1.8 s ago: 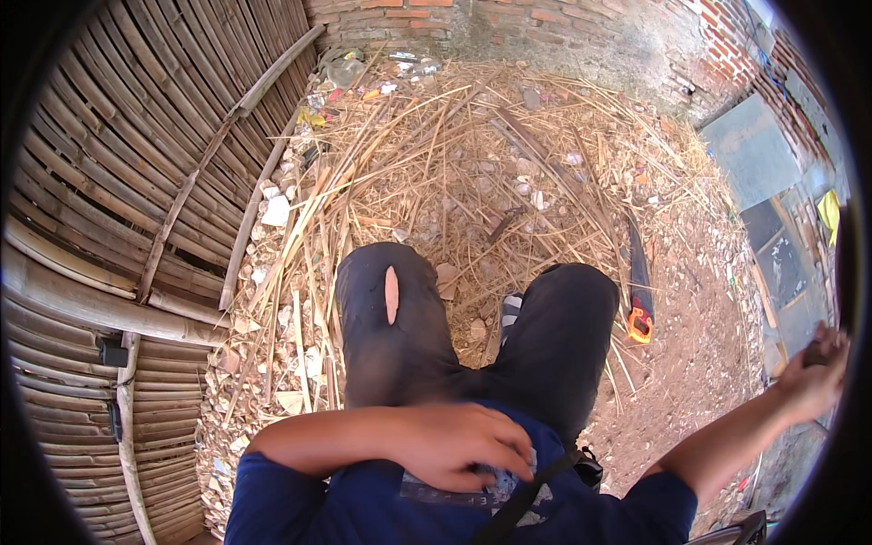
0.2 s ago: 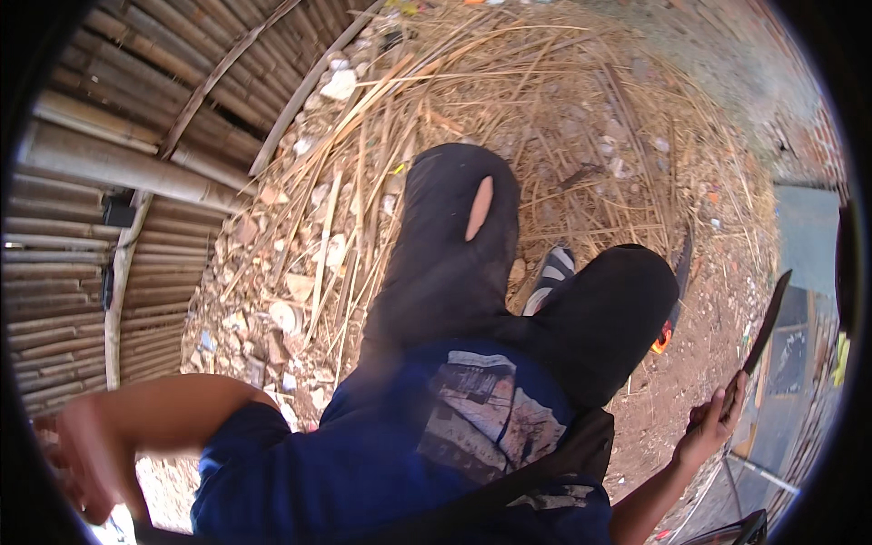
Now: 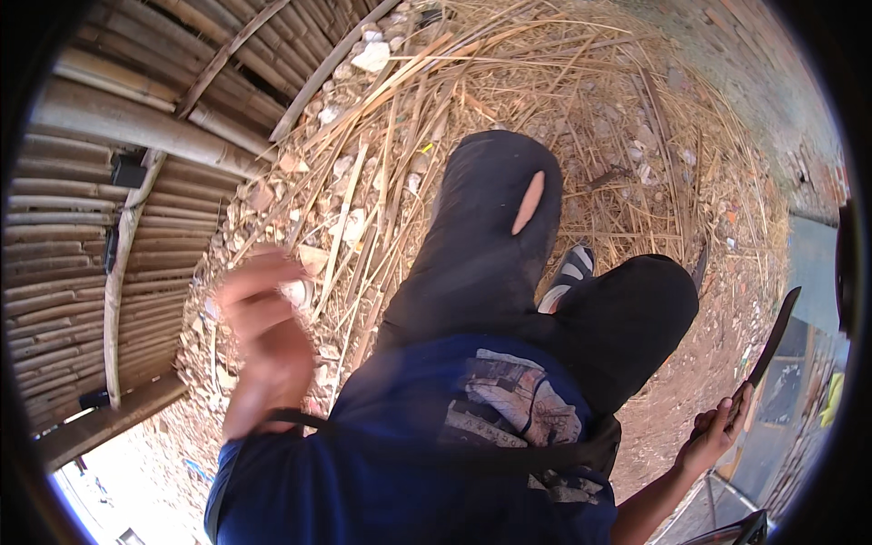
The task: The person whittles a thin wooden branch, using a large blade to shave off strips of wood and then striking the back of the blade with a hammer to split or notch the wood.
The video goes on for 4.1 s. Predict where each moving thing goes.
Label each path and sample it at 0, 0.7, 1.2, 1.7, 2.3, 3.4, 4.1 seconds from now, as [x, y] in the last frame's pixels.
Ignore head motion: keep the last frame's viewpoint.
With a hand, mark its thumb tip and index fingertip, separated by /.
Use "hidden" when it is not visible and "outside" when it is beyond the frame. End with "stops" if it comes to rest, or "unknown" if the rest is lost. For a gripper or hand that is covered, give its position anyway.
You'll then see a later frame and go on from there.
machete with wooden handle: [767, 354] [768, 300] [758, 274] [762, 238] [738, 147] [589, 141] [630, 104]
long thin bamboo strip: [339, 226] [356, 211] [347, 237] [355, 176] [207, 122] [536, 142] [457, 107]
left hand: [285, 389]/[267, 298] [342, 292]/[331, 287] [322, 285]/[316, 286] [277, 269]/[268, 272] [152, 297]/[140, 304] [385, 256]/[366, 259] [395, 111]/[369, 110]
right hand: [729, 405]/[747, 391] [736, 361]/[757, 343] [731, 343]/[751, 323] [734, 316]/[754, 293] [716, 224]/[728, 195] [624, 226]/[640, 191] [639, 171]/[644, 154]

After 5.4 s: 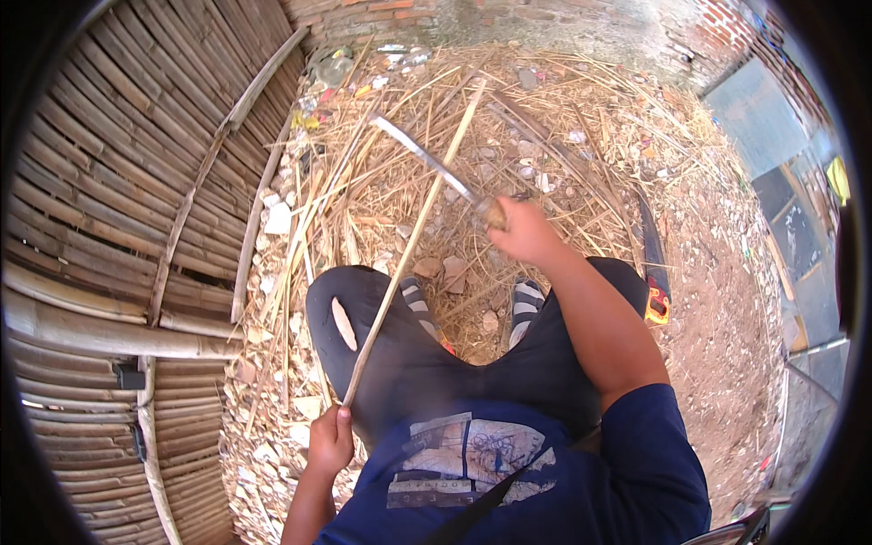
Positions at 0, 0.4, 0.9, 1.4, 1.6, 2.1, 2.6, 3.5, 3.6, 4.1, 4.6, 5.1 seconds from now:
machete with wooden handle: [439, 166] [393, 275] [378, 322] [379, 247] [378, 292] [376, 308] [383, 300] [441, 149] [435, 162] [392, 217] [374, 288] [365, 314]
long thin bamboo strip: [416, 234] [421, 242] [395, 237] [397, 246] [411, 249] [420, 260] [417, 257] [400, 240] [393, 247] [398, 246] [412, 255] [411, 262]
left hand: [345, 409]/[348, 426] [335, 418]/[339, 435] [328, 418]/[340, 442] [331, 421]/[337, 440] [337, 422]/[336, 432] stops
right hand: [491, 234]/[491, 213] [478, 274]/[463, 248] [459, 296]/[451, 283] [466, 269]/[460, 255] [467, 281]/[461, 266] [468, 289]/[460, 277] [473, 286]/[456, 266] [490, 215]/[488, 203] [481, 221]/[478, 209] [468, 255]/[462, 234] [465, 273]/[457, 256] [452, 293]/[444, 280]

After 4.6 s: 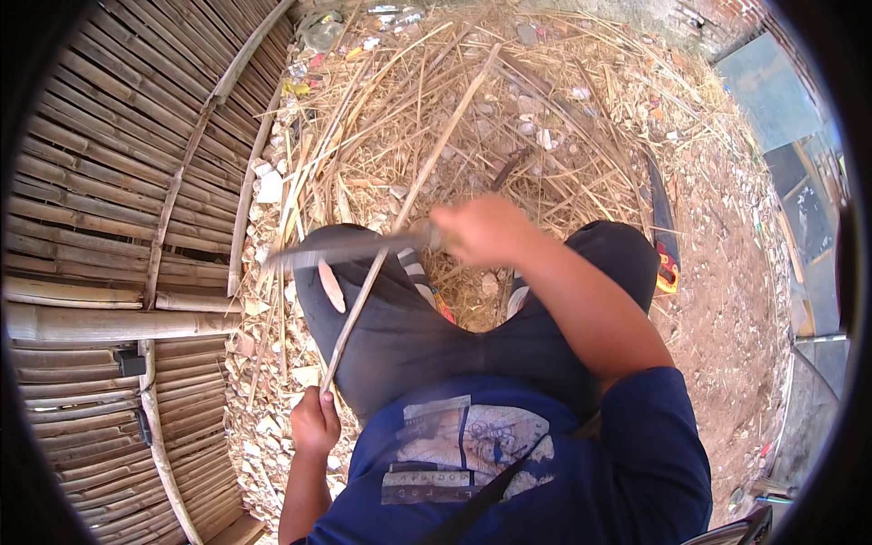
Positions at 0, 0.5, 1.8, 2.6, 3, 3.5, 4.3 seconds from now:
machete with wooden handle: [360, 251] [350, 279] [359, 291] [391, 179] [362, 208] [392, 167] [346, 260]
long thin bamboo strip: [403, 215] [402, 222] [400, 219] [395, 206] [391, 206] [382, 220] [388, 217]
right hand: [458, 233]/[449, 215] [444, 255]/[434, 241] [451, 255]/[438, 236] [455, 221]/[451, 199] [445, 238]/[439, 213] [453, 215]/[450, 190] [436, 256]/[423, 243]

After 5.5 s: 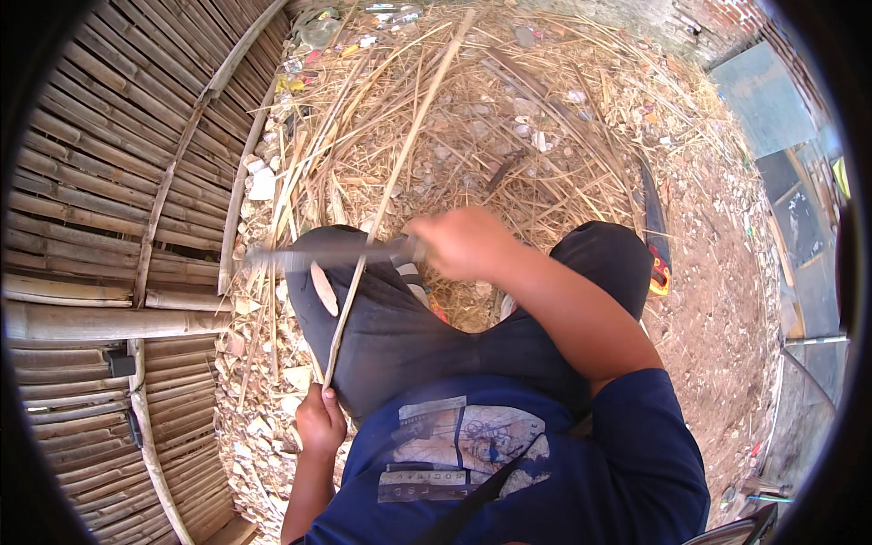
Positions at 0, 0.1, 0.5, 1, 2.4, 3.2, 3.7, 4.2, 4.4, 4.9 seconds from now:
machete with wooden handle: [341, 256] [351, 322] [358, 213] [369, 221] [356, 265] [360, 222] [375, 195] [376, 213] [352, 229] [356, 222]
long thin bamboo strip: [388, 193] [401, 204] [383, 191] [392, 204] [389, 215] [386, 206] [386, 222] [393, 226] stops
left hand: [328, 388]/[327, 398] [323, 387]/[323, 396] [326, 387]/[326, 400] [331, 393]/[334, 408] [314, 386]/[326, 416] [331, 389]/[329, 400] [336, 398]/[342, 413] [335, 396]/[337, 409] [333, 403]/[335, 417] [333, 403]/[333, 419]
right hand: [433, 252]/[427, 241] [431, 267]/[421, 260] [451, 236]/[441, 216] [451, 234]/[447, 221] [433, 259]/[429, 241] [443, 237]/[439, 218] [447, 234]/[441, 216] [447, 237]/[438, 227] [442, 247]/[434, 233] [441, 241]/[430, 224]

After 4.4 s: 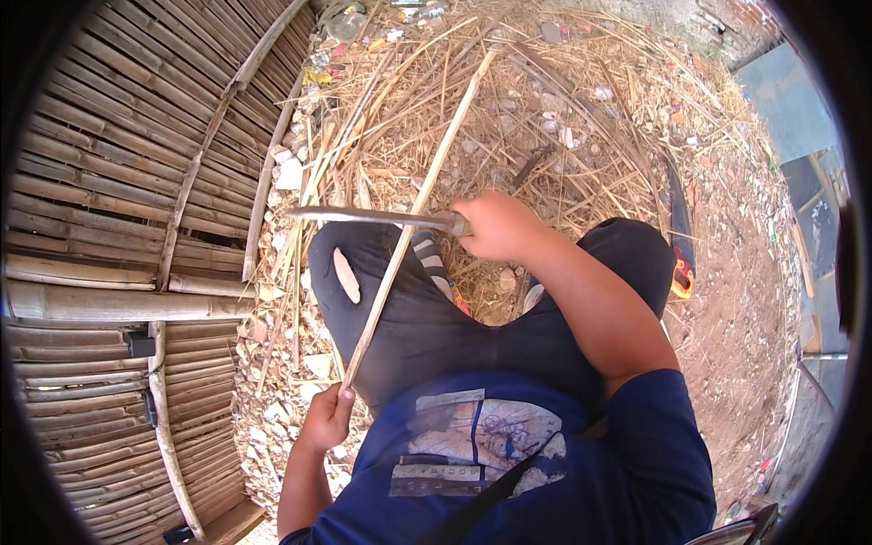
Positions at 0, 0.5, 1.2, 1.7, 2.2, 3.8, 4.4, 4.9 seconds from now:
machete with wooden handle: [379, 217] [382, 210] [380, 265] [378, 252] [417, 146] [424, 156] [413, 204] [424, 199]
long thin bamboo strip: [414, 215] [420, 216] [428, 222] [423, 220] [414, 204] [424, 202] [429, 199] [432, 201]
right hand: [467, 238]/[460, 224] [467, 232]/[456, 214] [467, 242]/[458, 219] [471, 240]/[462, 223] [479, 202]/[481, 187] [496, 202]/[492, 185] [497, 217]/[502, 196] [517, 212]/[517, 193]

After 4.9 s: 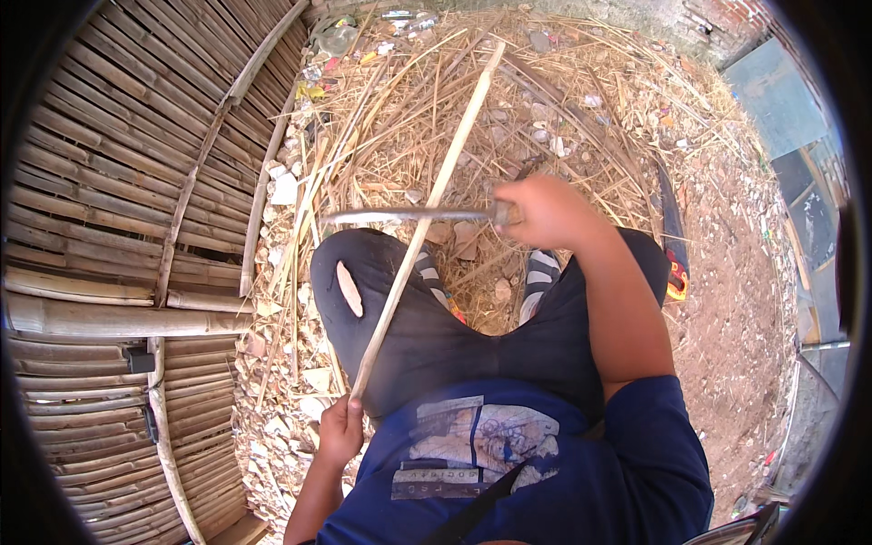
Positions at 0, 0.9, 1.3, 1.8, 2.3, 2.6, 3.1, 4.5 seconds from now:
machete with wooden handle: [420, 214] [410, 238] [476, 109] [550, 116] [559, 113] [537, 129] [453, 139] [368, 136]
long thin bamboo strip: [426, 215] [434, 215] [442, 235] [388, 193] [378, 192] [348, 160] [359, 120] [332, 118]
left hand: [358, 400]/[361, 414] [361, 397]/[356, 409] [340, 384]/[333, 396] [171, 393]/[165, 355] [101, 312]/[141, 254] [104, 200]/[172, 159] [222, 87]/[244, 90] [224, 90]/[256, 109]
right hand: [511, 224]/[510, 205] [484, 240]/[489, 218] [468, 183]/[470, 180] [509, 137]/[505, 145] [521, 132]/[507, 146] [510, 166]/[517, 176] [467, 192]/[483, 190] [408, 213]/[418, 195]

